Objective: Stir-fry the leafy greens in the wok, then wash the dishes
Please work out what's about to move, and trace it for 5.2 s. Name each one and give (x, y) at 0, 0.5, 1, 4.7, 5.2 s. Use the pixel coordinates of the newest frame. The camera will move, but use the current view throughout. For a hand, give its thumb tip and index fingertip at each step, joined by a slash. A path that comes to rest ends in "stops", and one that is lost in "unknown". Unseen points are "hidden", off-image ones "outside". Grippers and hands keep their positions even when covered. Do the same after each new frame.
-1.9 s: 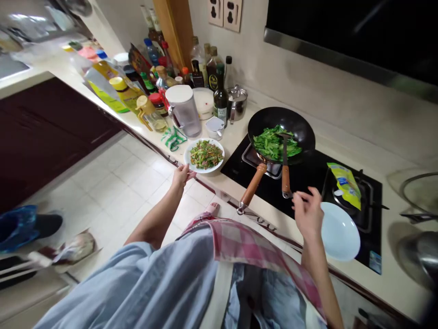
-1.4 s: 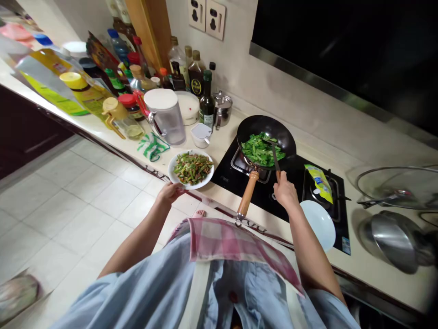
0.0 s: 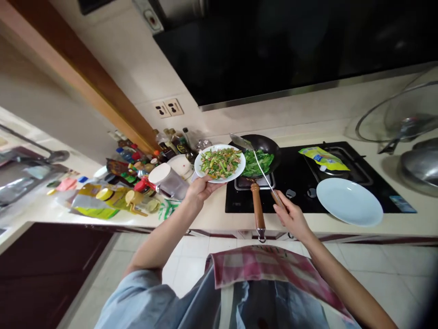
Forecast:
white plate of stir-fried peppers and meat: (220, 164) (234, 158) (232, 156) (230, 161) (208, 187)
metal spatula with wooden handle: (260, 168) (261, 174) hidden (249, 170) (258, 162)
left hand: (214, 179)/(212, 166) (227, 170)/(226, 161) (226, 162)/(227, 157) (229, 177)/(223, 161) (210, 207)/(204, 194)

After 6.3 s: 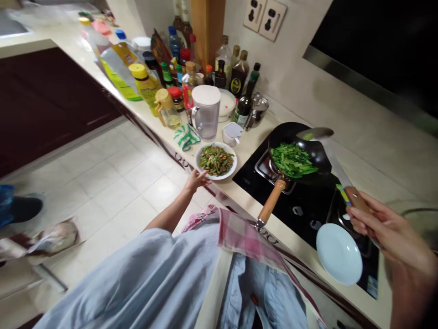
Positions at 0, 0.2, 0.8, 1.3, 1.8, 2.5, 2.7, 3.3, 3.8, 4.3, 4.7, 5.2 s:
metal spatula with wooden handle: (335, 164) (343, 175) (321, 159) (340, 162) (339, 153) (319, 153) (325, 147) (327, 162) (340, 165) (343, 156) (331, 151) (341, 178)
left hand: (206, 172)/(205, 173) (226, 183)/(222, 189) (286, 208)/(275, 204) (286, 205)/(277, 200) (288, 206)/(277, 199) (293, 207)/(281, 200) stops
right hand: (348, 211)/(347, 192) (368, 198)/(360, 181) (357, 163)/(346, 158) (371, 165)/(362, 162) (365, 156)/(361, 153) (336, 157)/(335, 156) (339, 156)/(339, 154) (356, 163)/(352, 160) (375, 168)/(363, 164) (378, 167)/(360, 162) (362, 160)/(345, 156) (383, 174)/(371, 169)

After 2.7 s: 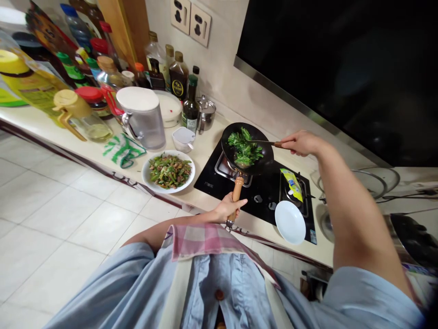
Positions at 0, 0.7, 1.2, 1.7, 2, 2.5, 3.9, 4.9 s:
metal spatula with wooden handle: (266, 143) (269, 155) (277, 156) (278, 148) (271, 145) (279, 166) (274, 144) (272, 152)
right hand: (275, 149)/(275, 147) (286, 152)/(284, 150) (297, 155)/(291, 153) (299, 153)/(289, 151) (290, 149)/(280, 148) (301, 158)/(295, 155) (287, 146)/(285, 145) (287, 153)/(288, 152)

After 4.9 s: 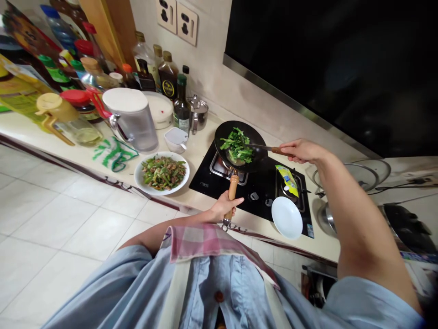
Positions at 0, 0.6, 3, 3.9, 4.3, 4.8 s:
metal spatula with wooden handle: (264, 148) (277, 153) (263, 147) (253, 153) (258, 152) (264, 151)
right hand: (279, 148)/(280, 147) (297, 146)/(292, 145) (283, 147)/(278, 147) (264, 161)/(262, 165) unknown

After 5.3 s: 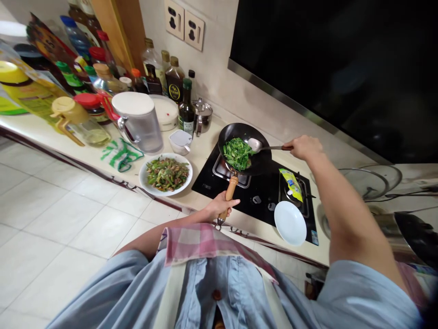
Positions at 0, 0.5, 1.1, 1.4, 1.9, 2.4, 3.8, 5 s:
metal spatula with wooden handle: (271, 148) (262, 153) (270, 180) (268, 163) (255, 142) (256, 134) (251, 169) hidden
right hand: (289, 147)/(283, 146) (274, 165)/(267, 160) (289, 198)/(284, 189) (290, 176)/(282, 169) (275, 142)/(265, 139) (270, 136)/(266, 133) (265, 191)/(260, 177) unknown

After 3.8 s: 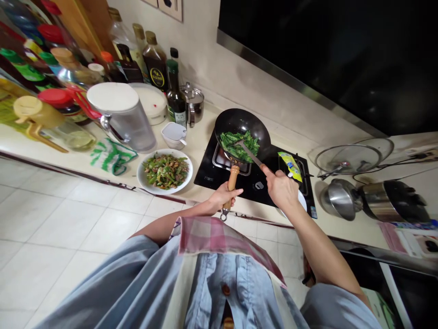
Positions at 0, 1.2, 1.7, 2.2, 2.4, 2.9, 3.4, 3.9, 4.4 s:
metal spatula with wooden handle: (253, 157) hidden (260, 130) (269, 130) (272, 130) (275, 144) (261, 131) (269, 148) (263, 133)

